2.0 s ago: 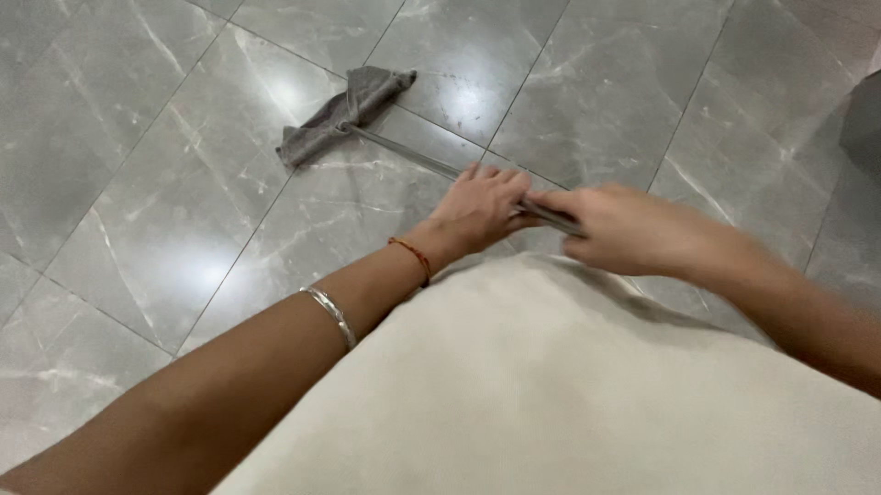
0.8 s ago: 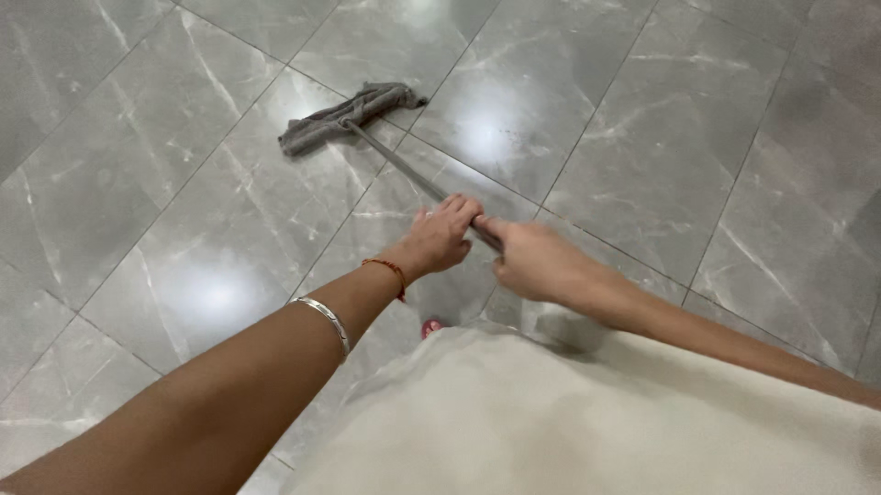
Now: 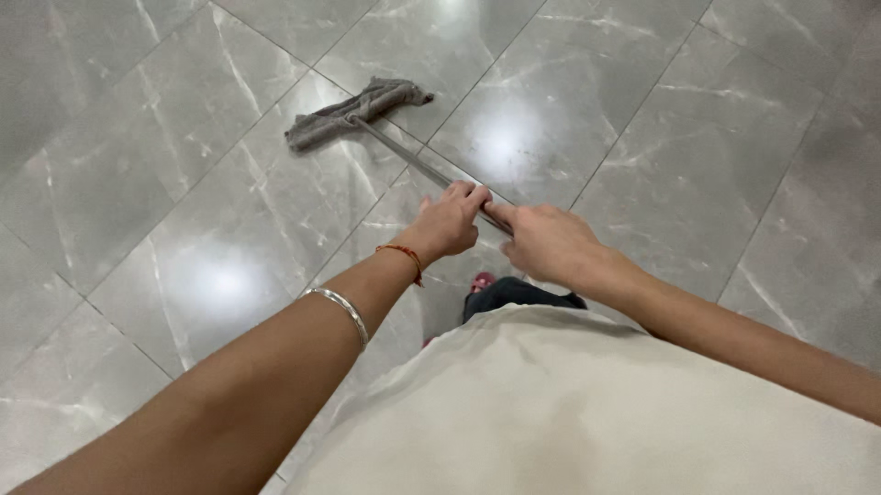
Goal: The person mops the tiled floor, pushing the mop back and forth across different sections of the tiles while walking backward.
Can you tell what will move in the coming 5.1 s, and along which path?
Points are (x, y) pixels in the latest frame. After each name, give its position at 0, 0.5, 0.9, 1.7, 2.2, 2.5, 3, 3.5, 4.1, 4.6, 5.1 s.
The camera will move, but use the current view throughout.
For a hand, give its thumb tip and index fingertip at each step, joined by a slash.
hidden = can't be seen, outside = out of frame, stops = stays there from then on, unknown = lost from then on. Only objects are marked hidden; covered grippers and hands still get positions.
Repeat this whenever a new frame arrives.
flat mop with grey cloth head and metal handle: (357, 120) outside outside outside (419, 45) (412, 37) (392, 24) (377, 14) outside outside outside
left hand: (472, 231)/(488, 201) (553, 105)/(565, 73) (556, 53)/(569, 23) (489, 30)/(494, 0) (473, 99)/(480, 85) (471, 80)/(480, 65) (444, 67)/(437, 63) (425, 54)/(423, 48) (432, 46)/(428, 44) (426, 35)/(424, 38) (424, 34)/(422, 34)
right hand: (512, 249)/(488, 210) (622, 76)/(589, 55) (662, 1)/outside outside (496, 81)/(486, 70) (498, 61)/(489, 56) (461, 47)/(448, 48) (431, 41)/(426, 43) (436, 24)/(432, 24) (424, 24)/(426, 12) (426, 18)/(423, 9)

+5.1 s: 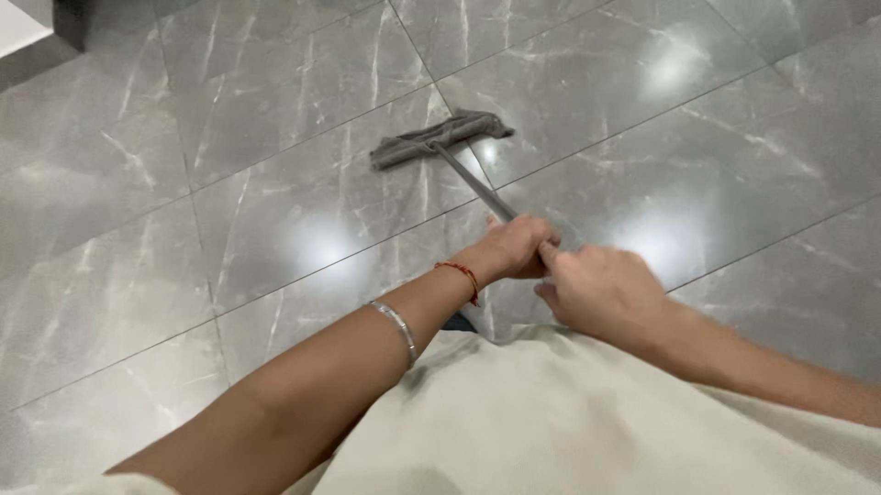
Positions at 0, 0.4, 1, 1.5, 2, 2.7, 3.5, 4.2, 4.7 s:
flat mop with grey cloth head and metal handle: (438, 146) (429, 120) (392, 81) (370, 60) (354, 55) (354, 11) outside outside outside
left hand: (548, 264)/(543, 261) (545, 199)/(543, 192) (508, 160)/(506, 151) (465, 147)/(467, 131) (453, 138)/(458, 104) (430, 112)/(432, 62) (416, 70)/(427, 40) (412, 43)/(421, 25) (386, 25)/(395, 4)
right hand: (544, 293)/(554, 261) (540, 197)/(557, 187) (537, 146)/(518, 143) (460, 125)/(460, 130) (447, 107)/(446, 107) (425, 76)/(422, 60) (429, 25)/(425, 18) outside outside

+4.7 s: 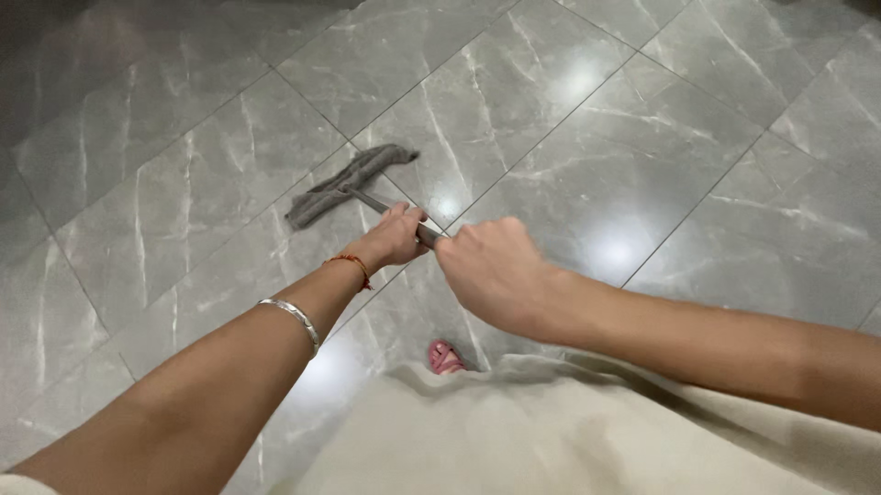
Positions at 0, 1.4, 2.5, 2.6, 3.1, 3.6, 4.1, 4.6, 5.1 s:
flat mop with grey cloth head and metal handle: (352, 190) (297, 140) (278, 108) (267, 98) (206, 49) (229, 79) (209, 58) (190, 27) (203, 21)
left hand: (425, 249)/(424, 218) (386, 214)/(386, 179) (379, 184)/(368, 155) (372, 182)/(366, 153) (314, 142)/(328, 146) (299, 134)/(315, 140) (290, 103)/(294, 103) (265, 111)/(280, 117) (257, 111)/(268, 108)
right hand: (468, 269)/(471, 271) (399, 198)/(389, 180) (382, 164)/(364, 144) (370, 164)/(350, 142) (292, 99)/(305, 105) (264, 108)/(265, 97) (277, 80)/(270, 73) (300, 74)/(295, 88) (319, 67)/(318, 76)

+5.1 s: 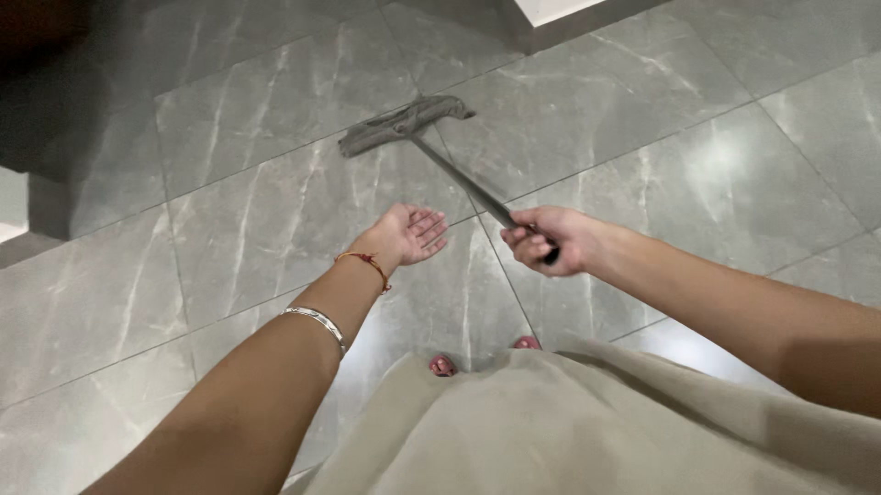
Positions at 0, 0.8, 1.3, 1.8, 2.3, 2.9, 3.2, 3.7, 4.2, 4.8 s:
flat mop with grey cloth head and metal handle: (407, 132) (404, 128) (359, 112) (321, 120) (299, 114) (260, 66) (295, 51) (258, 34) (203, 43) (128, 52)
left hand: (415, 212)/(427, 210) (374, 235)/(385, 233) (313, 219)/(325, 218) (247, 225)/(258, 223) (213, 263)/(227, 260) (178, 209)/(195, 209) (173, 183)/(194, 186) (157, 185)/(176, 188) (129, 171)/(148, 175) (180, 186)/(193, 194)
right hand: (514, 217)/(511, 234) (462, 184)/(471, 197) (419, 178)/(412, 194) (333, 202)/(327, 212) (279, 177)/(268, 176) (207, 180)/(188, 181) (272, 155)/(257, 156) (243, 118)/(235, 111) (190, 124)/(185, 122) (170, 204)/(137, 225)

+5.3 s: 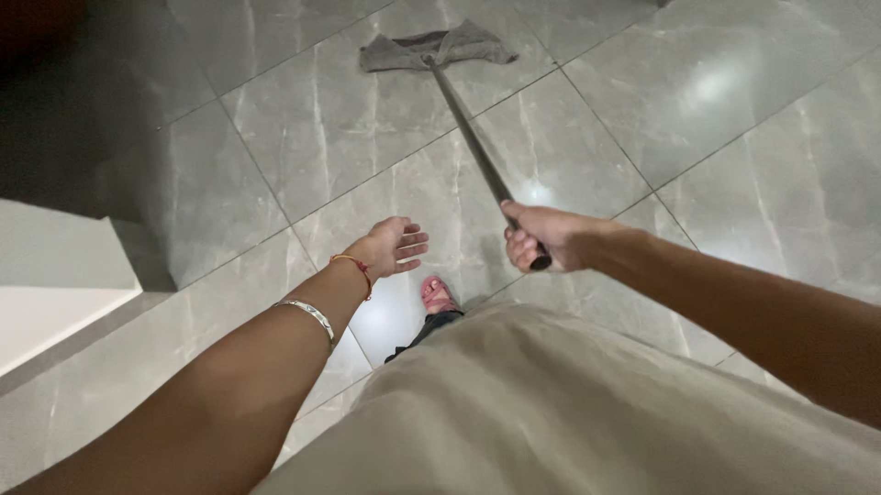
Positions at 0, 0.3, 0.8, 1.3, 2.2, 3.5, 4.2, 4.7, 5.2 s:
flat mop with grey cloth head and metal handle: (429, 59) (450, 109) (456, 242) (379, 222) (389, 268) (393, 298) (374, 315) (383, 314) (300, 262)
left hand: (408, 223)/(418, 230) (440, 257)/(448, 267) (486, 303)/(489, 311) (413, 326)/(421, 332) (495, 403)/(463, 384) (464, 312)/(444, 284) (436, 318)/(436, 282) (474, 343)/(471, 317) (423, 332)/(418, 311)
right hand: (508, 206)/(516, 231) (558, 263)/(572, 293) (713, 409)/(759, 452) (573, 313)/(610, 342) (695, 384)/(704, 386) (623, 364)/(572, 320) (562, 364)/(515, 332) (659, 454)/(599, 397) (449, 332)/(432, 327)

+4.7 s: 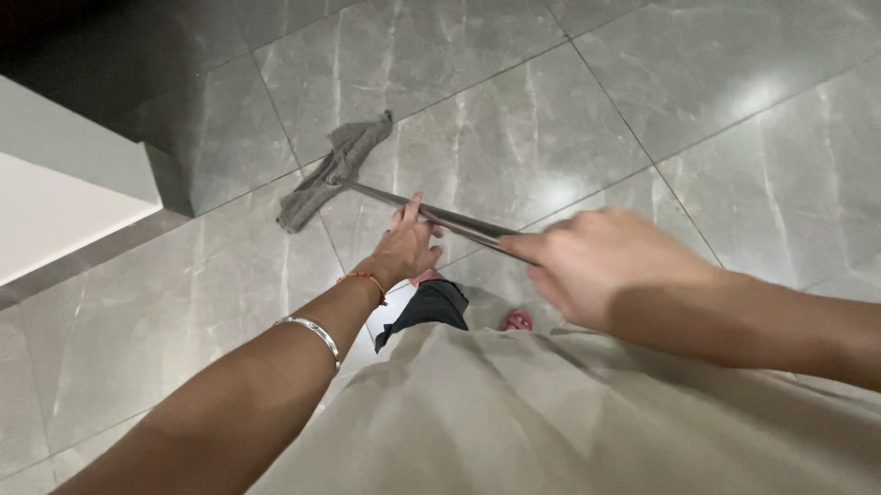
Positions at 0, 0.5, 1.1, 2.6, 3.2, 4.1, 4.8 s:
flat mop with grey cloth head and metal handle: (340, 180) (279, 140) (332, 192) (121, 120) (170, 189) (139, 253) (68, 138)
left hand: (439, 255)/(441, 234) (392, 237)/(391, 222) (429, 262)/(416, 231) (283, 225)/(267, 196) (305, 259)/(293, 225) (265, 310)/(252, 279) (166, 253)/(158, 226)
right hand: (546, 277)/(507, 239) (404, 216)/(391, 215) (557, 228)/(528, 207) (280, 218)/(268, 204) (402, 324)/(370, 286) (341, 335)/(329, 307) (193, 238)/(190, 225)

